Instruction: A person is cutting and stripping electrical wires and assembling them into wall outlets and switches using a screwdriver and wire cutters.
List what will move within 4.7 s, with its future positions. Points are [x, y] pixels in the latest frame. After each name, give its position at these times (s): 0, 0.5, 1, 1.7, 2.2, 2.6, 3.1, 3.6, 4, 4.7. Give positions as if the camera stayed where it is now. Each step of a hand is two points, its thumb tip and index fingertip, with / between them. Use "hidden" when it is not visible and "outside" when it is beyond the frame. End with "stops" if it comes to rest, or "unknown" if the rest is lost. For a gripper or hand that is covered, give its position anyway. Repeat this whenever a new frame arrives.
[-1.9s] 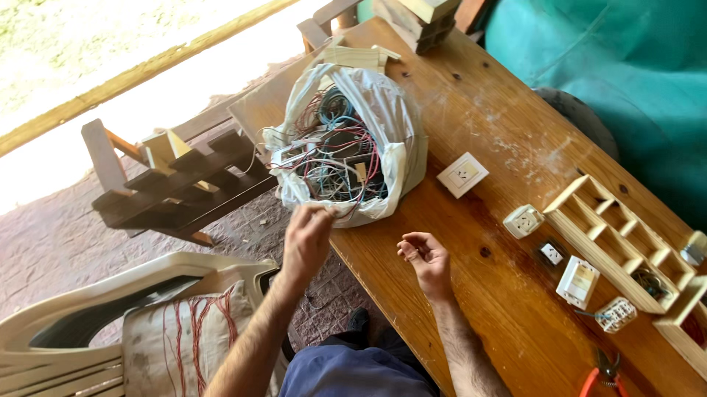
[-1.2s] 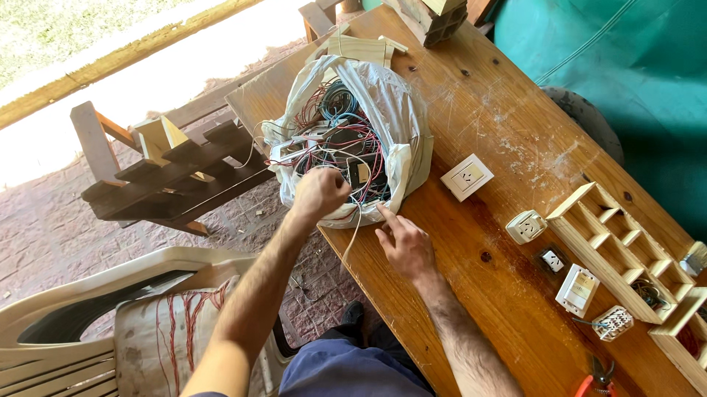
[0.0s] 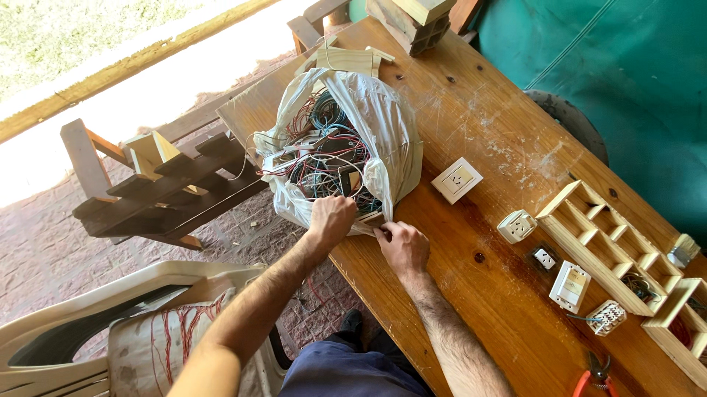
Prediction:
red-handled wire cutters: [597, 376] [597, 376] [597, 376] [597, 376] [597, 376] [592, 384] [573, 364] [403, 271] [379, 246] [371, 241]
white plastic bag of wires: [339, 150] [339, 150] [339, 154] [346, 157] [349, 162] [366, 171] [351, 164] [342, 164] [338, 158] [341, 157]
left hand: [347, 216]/[344, 215] [364, 219]/[353, 225] [372, 243]/[372, 245] [369, 239]/[368, 234] [375, 238]/[376, 238] [407, 264]/[399, 262] [386, 247]/[384, 235] [377, 231]/[377, 224] [358, 238]/[366, 221] [352, 235]/[364, 218]
right hand: [374, 231]/[382, 232] [373, 229]/[373, 224] [374, 216]/[371, 221] [483, 309]/[483, 304] [582, 385]/[627, 387] [570, 391]/[613, 395] [567, 375]/[574, 345] [399, 274]/[394, 283] [370, 257]/[374, 262] [362, 253]/[362, 242]

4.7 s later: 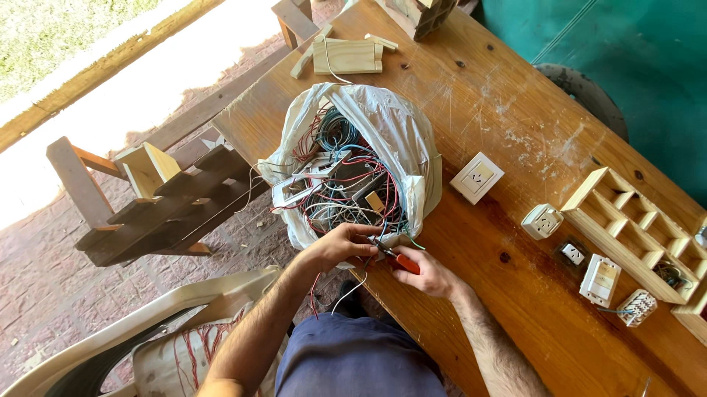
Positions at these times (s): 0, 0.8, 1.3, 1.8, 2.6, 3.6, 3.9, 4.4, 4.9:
red-handled wire cutters: [398, 258] [393, 253] [393, 253] [392, 254] [392, 252] [386, 253] stops
right hand: [390, 272]/[388, 259] [385, 270]/[378, 256] [388, 273]/[377, 250] [393, 275]/[379, 245] [399, 271]/[374, 244] [386, 268]/[376, 257] [388, 274]/[377, 260] [383, 278]/[371, 261] [383, 280]/[367, 256]

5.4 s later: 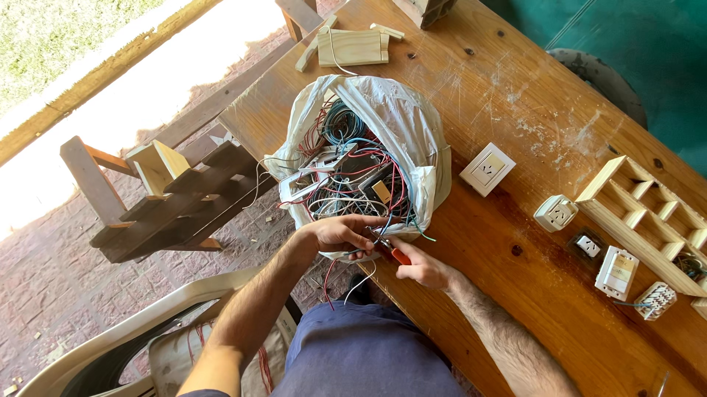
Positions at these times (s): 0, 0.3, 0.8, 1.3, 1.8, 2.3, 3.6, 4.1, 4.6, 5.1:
red-handled wire cutters: [392, 251] [395, 252] [394, 253] [397, 254] [492, 280] [542, 328] outside outside outside outside
short blue wire piece: hidden hidden hidden hidden [386, 256] [478, 295] [644, 382] [647, 385] [643, 368] [642, 367]
left hand: [370, 249]/[393, 226] [371, 250]/[396, 223] [370, 251]/[396, 221] [370, 254]/[396, 220] [388, 258]/[399, 244] [487, 287]/[498, 279] [612, 354]/[605, 350] [606, 351]/[605, 355] [616, 334]/[614, 337] [649, 365]/[649, 363]
right hand: [397, 277]/[382, 237] [396, 281]/[378, 238] [397, 278]/[373, 249] [403, 275]/[382, 247] [491, 298]/[501, 271] [535, 342]/[559, 322] outside outside [671, 396]/[668, 391] [644, 390]/[652, 388]

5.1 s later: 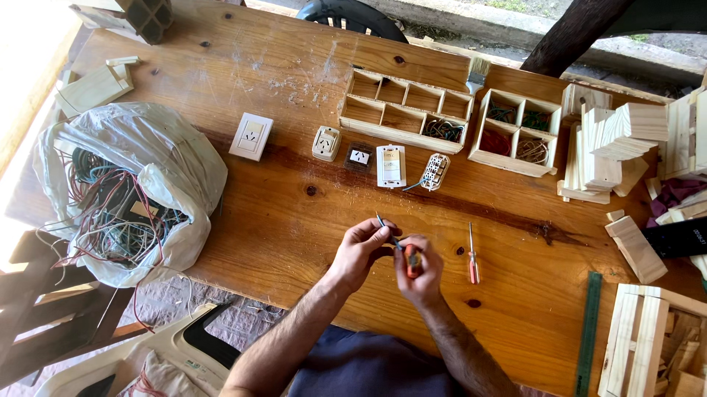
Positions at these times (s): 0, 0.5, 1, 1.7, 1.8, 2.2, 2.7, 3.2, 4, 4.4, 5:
short blue wire piece: [388, 232] [386, 232] [387, 235] [387, 237] [388, 238] [391, 240] stops
left hand: [389, 227]/[396, 225] [386, 236]/[387, 235] [387, 240]/[389, 235] [390, 243]/[393, 245] [391, 243]/[393, 246] [395, 247]/[400, 250] [394, 249]/[399, 255] [393, 246]/[398, 255] [386, 245]/[397, 249] [390, 249]/[396, 252] [393, 248]/[395, 255]
right hand: [396, 249]/[398, 243] [400, 260]/[407, 258] [395, 261]/[401, 253] [414, 276]/[403, 253] [414, 278]/[404, 255] [419, 286]/[405, 262] [418, 283]/[405, 260] [415, 281]/[406, 259] [416, 279]/[408, 252] [416, 284]/[406, 258] [417, 285]/[407, 262]

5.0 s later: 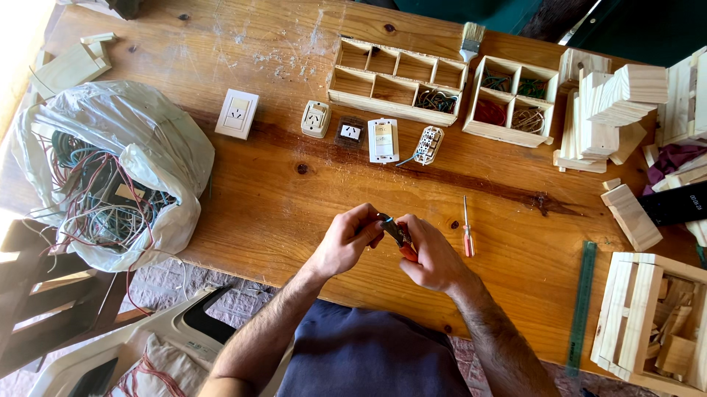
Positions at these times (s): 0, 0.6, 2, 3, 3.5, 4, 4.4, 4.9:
short blue wire piece: [382, 221] [382, 220] [378, 235] [382, 227] [383, 231] [390, 239] stops
left hand: [382, 224]/[385, 230] [381, 223]/[383, 234] [383, 238]/[379, 253] [378, 227]/[379, 242] [383, 229]/[386, 240] [391, 242]/[391, 243] [396, 248]/[391, 234] [383, 238]/[386, 258]

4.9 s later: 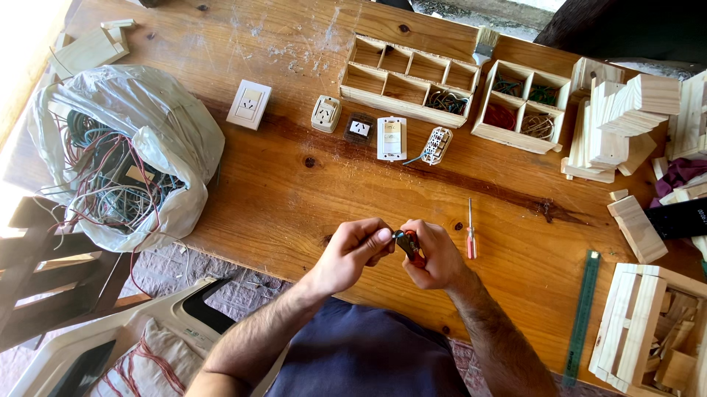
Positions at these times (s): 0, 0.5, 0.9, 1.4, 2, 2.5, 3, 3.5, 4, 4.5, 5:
red-handled wire cutters: [411, 248] [413, 249] [414, 249] [414, 250] [421, 253] [418, 252] [475, 212] [486, 208] [498, 198] stops
short blue wire piece: [394, 235] [396, 236] [396, 235] [396, 236] [405, 238] [406, 237] [397, 237] [402, 226] [412, 232] [418, 236] [417, 230]
left hand: [389, 230]/[391, 250] [391, 231]/[398, 241] [393, 234]/[399, 237] [395, 236]/[400, 234] [397, 233]/[399, 235] [401, 238]/[417, 238] [386, 232]/[404, 231] [395, 224]/[403, 229] [413, 233]/[414, 228] [418, 233]/[416, 230] [410, 224]/[411, 226]
right hand: [412, 256]/[401, 238] [416, 255]/[407, 242] [417, 255]/[408, 239] [417, 258]/[409, 241] [418, 261]/[409, 244] [409, 267]/[406, 254] [459, 234]/[458, 223] [480, 224]/[498, 203] [430, 240]/[438, 222] [425, 239]/[427, 236] [422, 227]/[421, 229]

